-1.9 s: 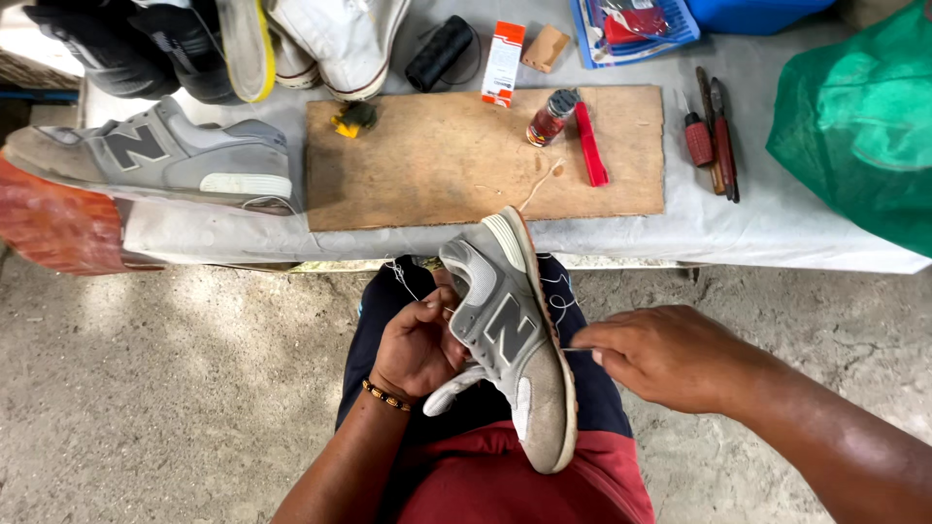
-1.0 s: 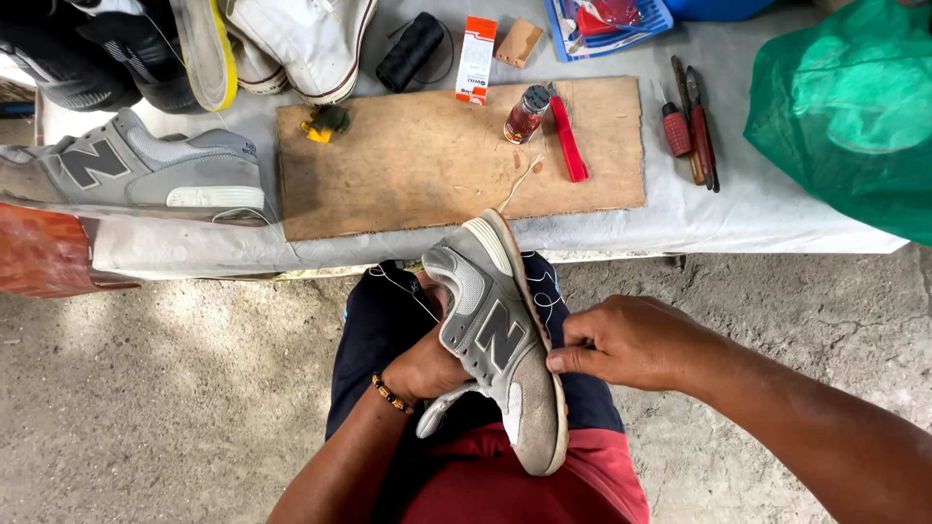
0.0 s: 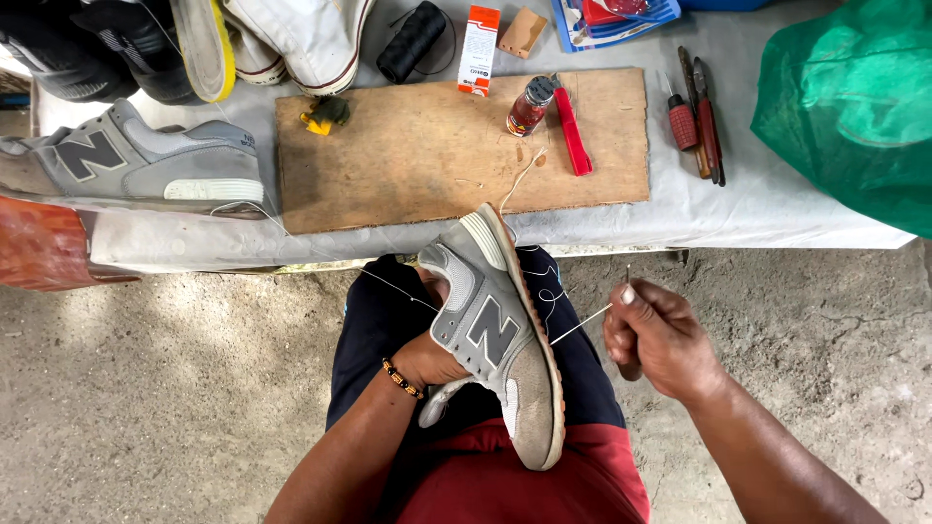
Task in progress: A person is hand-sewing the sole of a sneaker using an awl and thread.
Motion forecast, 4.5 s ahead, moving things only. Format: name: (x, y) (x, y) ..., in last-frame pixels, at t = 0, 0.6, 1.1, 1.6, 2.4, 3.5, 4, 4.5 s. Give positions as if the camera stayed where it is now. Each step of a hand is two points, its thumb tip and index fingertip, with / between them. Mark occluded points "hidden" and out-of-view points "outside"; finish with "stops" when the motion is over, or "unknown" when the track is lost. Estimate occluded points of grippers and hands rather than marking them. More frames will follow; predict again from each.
grey New Balance sneaker: (494, 333) (494, 335) (493, 334) (492, 334) (501, 382) stops
sewing awl: (629, 320) (571, 353) (580, 342) (585, 341) (636, 343) (607, 318) (674, 288) (600, 316)
white sewing thread: (577, 326) (550, 332) (547, 324) (557, 329) (574, 331) (551, 314) (618, 285) (571, 303)
left hand: (468, 314)/(460, 312) (431, 291)/(419, 303) (446, 307)/(435, 289) (460, 321)/(446, 310) (514, 316)/(509, 296) (540, 290)/(551, 255) (565, 326)/(562, 329) (534, 236)/(537, 217)
right hand: (621, 285)/(615, 327) (534, 370)/(557, 370) (576, 339)/(563, 334) (589, 343)/(576, 339) (636, 337)/(601, 337) (579, 326)/(566, 316) (674, 274)/(658, 228) (585, 310)/(565, 301)

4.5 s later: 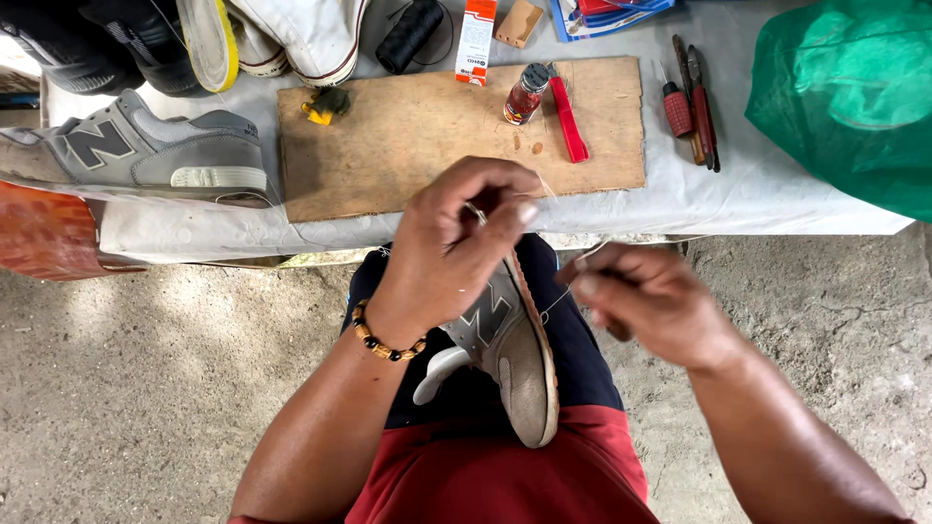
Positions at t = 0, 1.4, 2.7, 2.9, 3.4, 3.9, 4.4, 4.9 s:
sewing awl: (597, 291) (615, 331) (567, 325) (566, 324) (581, 288) (580, 289) (583, 354) (583, 357)
white sewing thread: (568, 277) (559, 315) (557, 327) (556, 326) (557, 297) (553, 293) stops
left hand: (531, 209)/(534, 190) (393, 268)/(407, 280) (443, 292)/(435, 300) (441, 288)/(423, 300) (391, 247)/(405, 261) (512, 368)/(518, 326) (501, 364)/(500, 317) (501, 365)/(498, 319)
right hand: (582, 285)/(563, 278) (600, 308)/(585, 316) (530, 349)/(574, 348) (533, 345)/(572, 344) (574, 258)/(571, 240) (593, 304)/(573, 287) (605, 377)/(566, 338) (606, 379)/(568, 347)

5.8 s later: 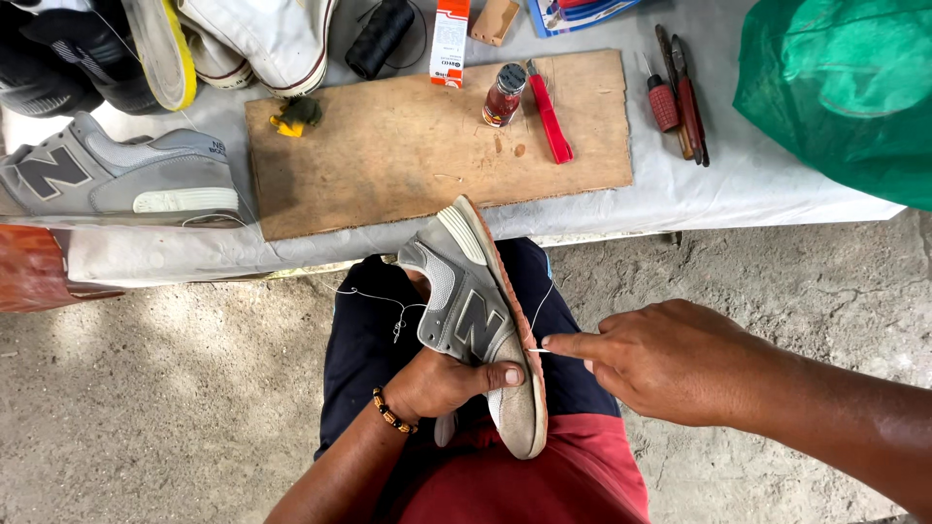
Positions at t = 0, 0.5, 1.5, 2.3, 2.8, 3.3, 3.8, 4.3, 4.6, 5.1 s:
left hand: (524, 371)/(528, 337) (525, 370)/(527, 342) (491, 397)/(500, 346) (476, 324)/(475, 301) (497, 333)/(490, 318) (442, 325)/(440, 330) (477, 337)/(480, 326) (485, 356)/(485, 346) (427, 320)/(426, 320) (432, 306)/(441, 303)
right hand: (596, 370)/(551, 346) (588, 364)/(537, 347) (581, 346)/(548, 338) (550, 348)/(559, 354) (553, 355)/(554, 362) (558, 350)/(557, 361) (561, 350)/(563, 366) (556, 354)/(565, 360) (557, 351)/(561, 361) (557, 330)/(569, 355)

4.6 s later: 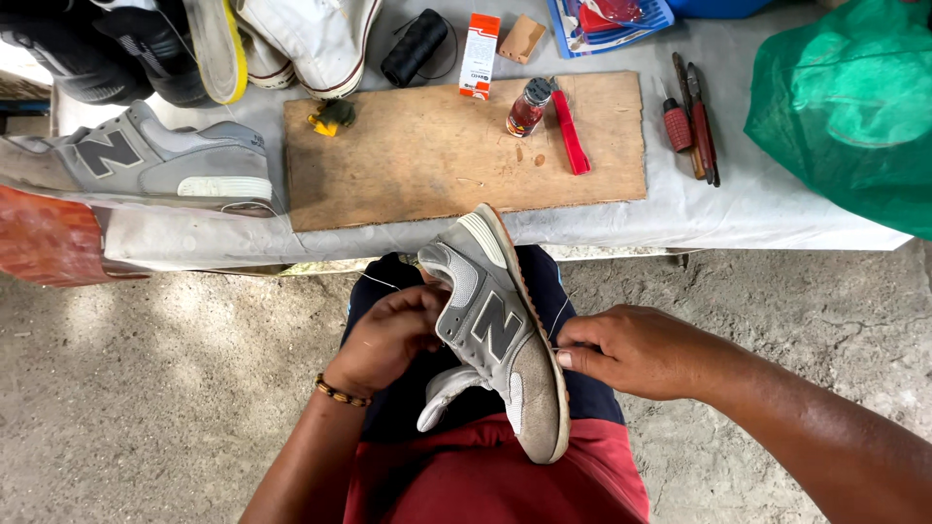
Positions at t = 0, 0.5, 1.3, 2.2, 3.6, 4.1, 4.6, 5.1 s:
grey New Balance sneaker: (497, 329) (496, 321) (499, 323) (489, 326) (486, 314) (487, 314) (484, 315) (481, 320)
sewing awl: (575, 348) (572, 341) (585, 340) (576, 319) (570, 345) (571, 323) (556, 331) (565, 336)
white sewing thread: (561, 310) (561, 305) (563, 303) (552, 324) (549, 325) (553, 313) (548, 326) (548, 330)
left hand: (441, 318)/(439, 318) (445, 306)/(454, 305) (444, 332)/(444, 330) (450, 317)/(442, 318) (465, 323)/(457, 308) (465, 324)/(459, 307) (440, 365)/(436, 347) (449, 375)/(446, 356)
right hand: (566, 354)/(569, 365) (567, 333)/(578, 359) (560, 337)/(600, 355) (568, 286)/(564, 329) (573, 350)/(563, 348) (578, 327)/(566, 322) (530, 359)/(549, 361) (548, 348)/(552, 351)

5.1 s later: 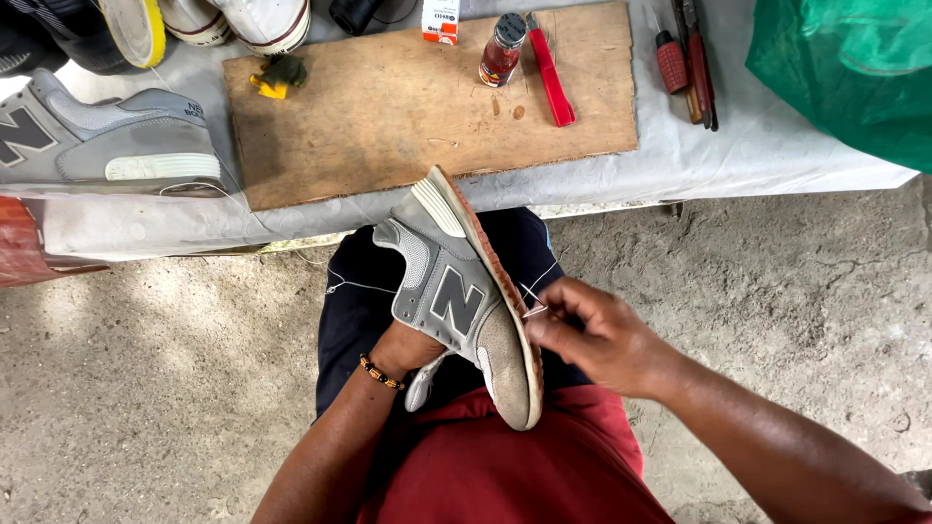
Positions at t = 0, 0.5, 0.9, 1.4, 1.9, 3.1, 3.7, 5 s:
grey New Balance sneaker: (462, 298) (462, 297) (461, 301) (458, 307) (470, 353) (470, 353) (456, 309) (455, 306)
sewing awl: (550, 310) (567, 308) (569, 313) (605, 313) (667, 263) (607, 259) (579, 327) (540, 310)
white sewing thread: (534, 301) (538, 292) (539, 299) (548, 304) (581, 277) (541, 277) (535, 299) (516, 302)
left hand: (435, 352)/(430, 333) (437, 350)/(435, 328) (447, 317)/(446, 290) (389, 283)/(396, 263) (535, 298)/(530, 305) (538, 241)/(553, 174) (384, 297)/(388, 279) (429, 306)/(413, 309)
right hand: (533, 325)/(539, 326) (565, 305)/(546, 301) (576, 315)/(563, 309) (601, 301)/(577, 323) (679, 244)/(628, 238) (578, 256)/(571, 241) (558, 309)/(526, 317) (500, 354)/(530, 331)

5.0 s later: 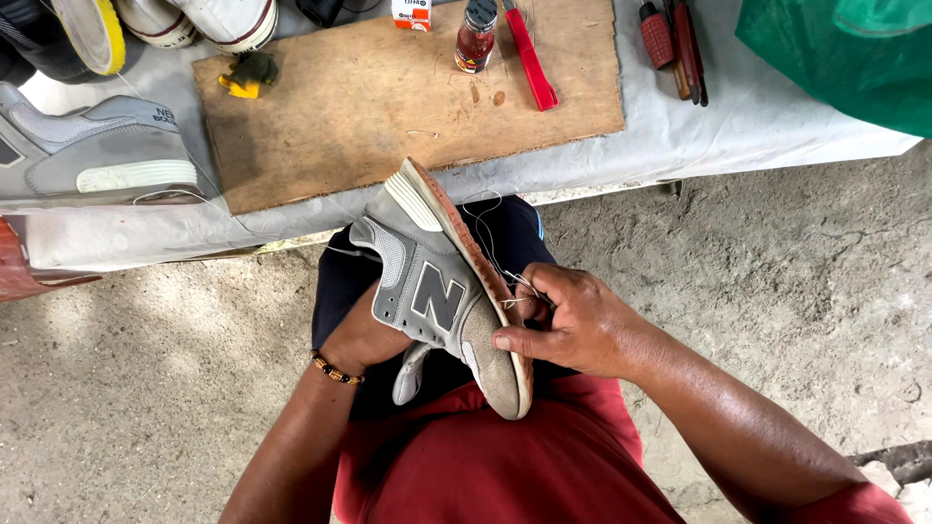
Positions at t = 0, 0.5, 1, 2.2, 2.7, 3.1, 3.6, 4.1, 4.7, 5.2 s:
sewing awl: (536, 293) (529, 301) (529, 297) (560, 270) (569, 316) (559, 335) (558, 338) (548, 331) (540, 327) (556, 318)
white sewing thread: (507, 284) (502, 277) (500, 274) (488, 270) stops
left hand: (424, 293)/(408, 296) (386, 275)/(382, 280) (388, 259)/(382, 271) (485, 347)/(484, 299) (476, 348)/(471, 291) (476, 348)/(476, 295) (475, 348)/(474, 293) (493, 348)/(494, 312) (506, 340)/(506, 319) (492, 349)/(501, 320)
right hand: (496, 338)/(527, 314) (502, 336)/(538, 329) (501, 335)/(540, 327) (557, 293)/(542, 234) (597, 342)/(569, 311) (584, 355)/(539, 323) (583, 357)/(538, 327) (595, 351)/(549, 322) (567, 345)/(517, 328) (577, 315)/(543, 313)

